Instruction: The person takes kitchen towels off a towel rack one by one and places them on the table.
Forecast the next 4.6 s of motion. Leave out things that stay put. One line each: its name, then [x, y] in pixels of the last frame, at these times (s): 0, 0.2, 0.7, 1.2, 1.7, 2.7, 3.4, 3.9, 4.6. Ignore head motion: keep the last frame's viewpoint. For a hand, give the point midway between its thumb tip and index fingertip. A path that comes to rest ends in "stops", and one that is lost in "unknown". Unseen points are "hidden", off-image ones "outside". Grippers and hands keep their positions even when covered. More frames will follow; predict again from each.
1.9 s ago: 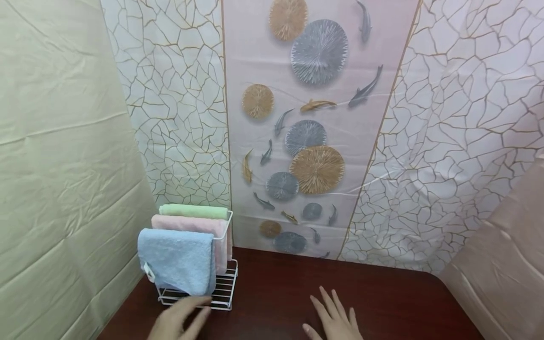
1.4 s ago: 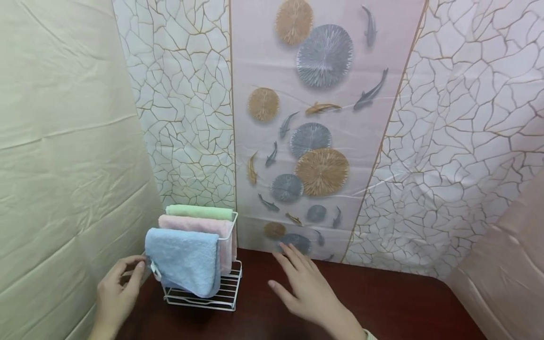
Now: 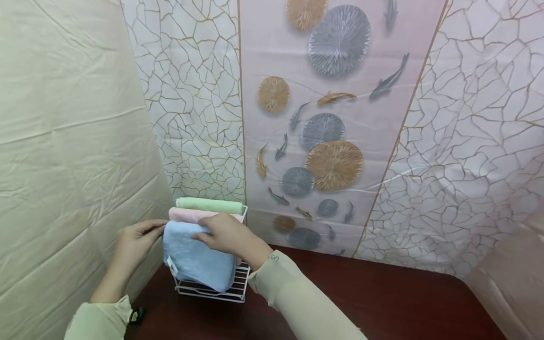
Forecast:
light blue towel: [200, 255] [200, 255] [202, 257] [202, 259] [202, 258] [199, 248] [202, 238] [222, 241] [282, 295]
right hand: [201, 233] [198, 230] [206, 237] [208, 237] [209, 236] [212, 227] [219, 217] [246, 220] [290, 270]

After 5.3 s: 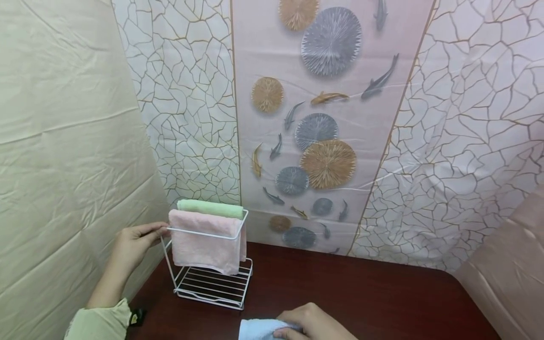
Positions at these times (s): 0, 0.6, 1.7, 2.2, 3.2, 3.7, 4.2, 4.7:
light blue towel: [264, 331] [268, 323] [274, 318] [276, 318] [278, 318] [261, 320] stops
right hand: [280, 331] [279, 315] [281, 298] [283, 299] [283, 295] [273, 279] [231, 234] [206, 218]

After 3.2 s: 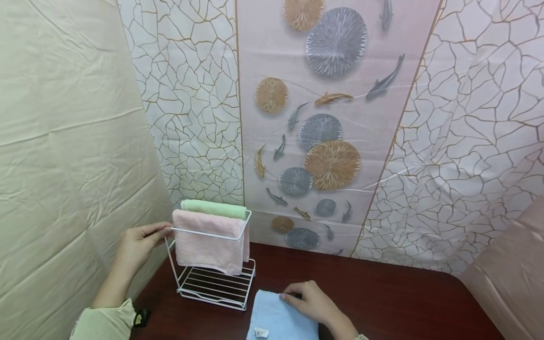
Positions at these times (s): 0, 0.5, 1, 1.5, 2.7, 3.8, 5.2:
light blue towel: [283, 320] [267, 322] stops
pink towel: [210, 243] [210, 243] [210, 243] [210, 243] [207, 244] [206, 241] [202, 231]
right hand: [286, 296] [276, 280] [235, 235] [210, 219] [218, 223] [219, 222] [213, 209]

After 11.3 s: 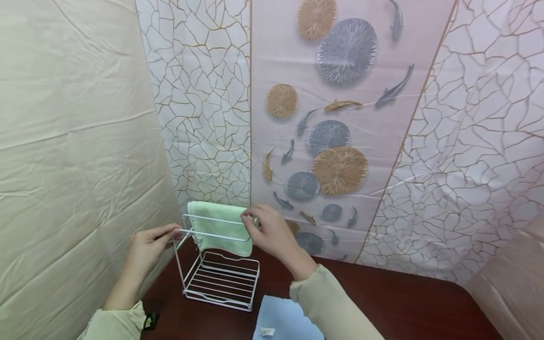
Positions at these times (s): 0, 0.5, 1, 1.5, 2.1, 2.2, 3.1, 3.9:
light green towel: [221, 228] [218, 229] [220, 229] [221, 230] [221, 229] [220, 228] [219, 225] [233, 203]
right hand: [246, 218] [229, 206] [231, 212] [232, 212] [233, 212] [234, 212] [234, 209] [253, 190]

